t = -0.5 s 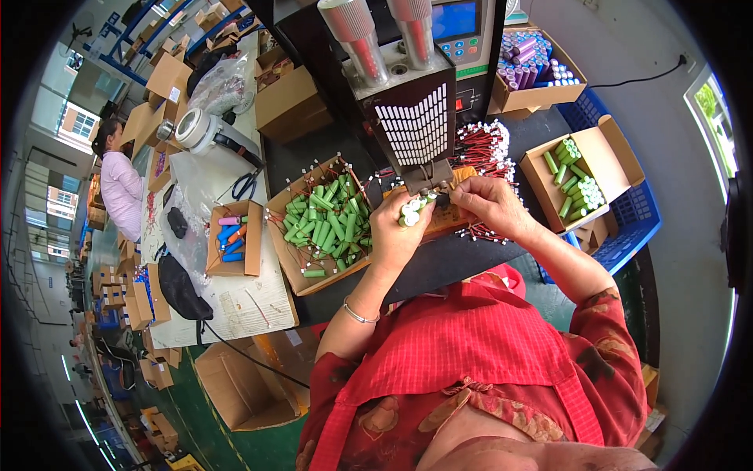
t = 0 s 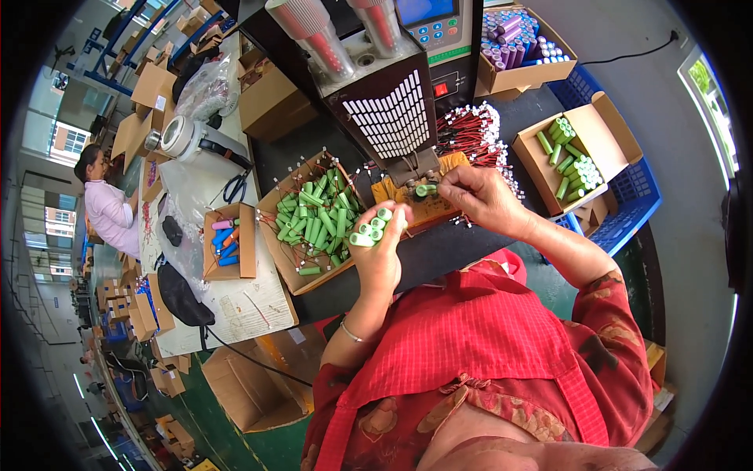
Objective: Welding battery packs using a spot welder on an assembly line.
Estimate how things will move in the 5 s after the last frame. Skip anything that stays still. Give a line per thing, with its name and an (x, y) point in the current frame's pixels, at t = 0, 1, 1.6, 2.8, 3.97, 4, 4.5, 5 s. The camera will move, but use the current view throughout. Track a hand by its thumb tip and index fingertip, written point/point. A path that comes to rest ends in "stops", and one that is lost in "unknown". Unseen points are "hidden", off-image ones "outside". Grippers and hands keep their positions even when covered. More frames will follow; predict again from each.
bunch of green batteries: (371, 228) (401, 206) (316, 220) (401, 223) (409, 200) (408, 200) (412, 196) (385, 203)
red and black connector wire: hidden hidden (488, 146) (482, 220) (446, 190) stops
left hand: (401, 215)/(397, 204) (419, 200)/(407, 190) (341, 205)/(328, 197) (433, 222)/(423, 205) (427, 196)/(415, 186) (427, 195)/(415, 186) (427, 191)/(417, 176) (415, 204)/(405, 193)
right hand: (444, 194)/(445, 194) (442, 195)/(437, 186) (497, 156)/(492, 148) (498, 224)/(496, 219) (456, 200)/(455, 198) (455, 201)/(455, 197) (455, 195)/(455, 188) (453, 194)/(451, 196)

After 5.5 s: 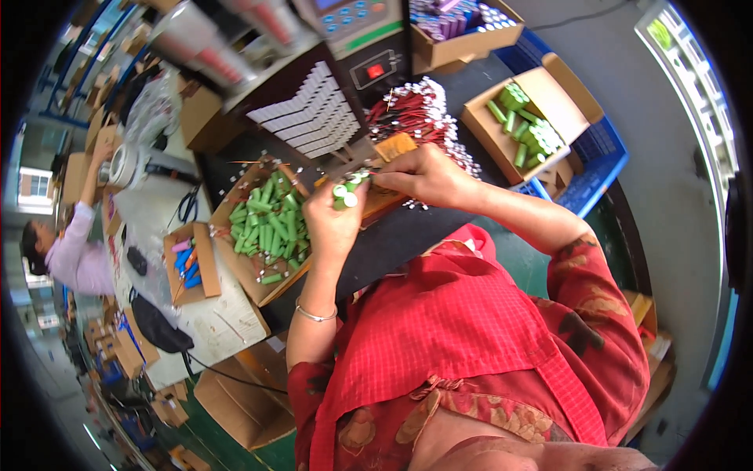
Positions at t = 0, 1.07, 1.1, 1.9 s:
bunch of green batteries: (346, 193) (323, 228) (331, 224) (354, 202)
red and black connector wire: hidden (469, 128) (468, 135) (390, 184)
left hand: (365, 183)/(355, 179) (322, 222)/(327, 204) (338, 220)/(338, 200) (377, 197)/(366, 178)
right hand: (381, 181)/(381, 178) (486, 147)/(484, 141) (483, 153)/(481, 147) (400, 189)/(400, 192)

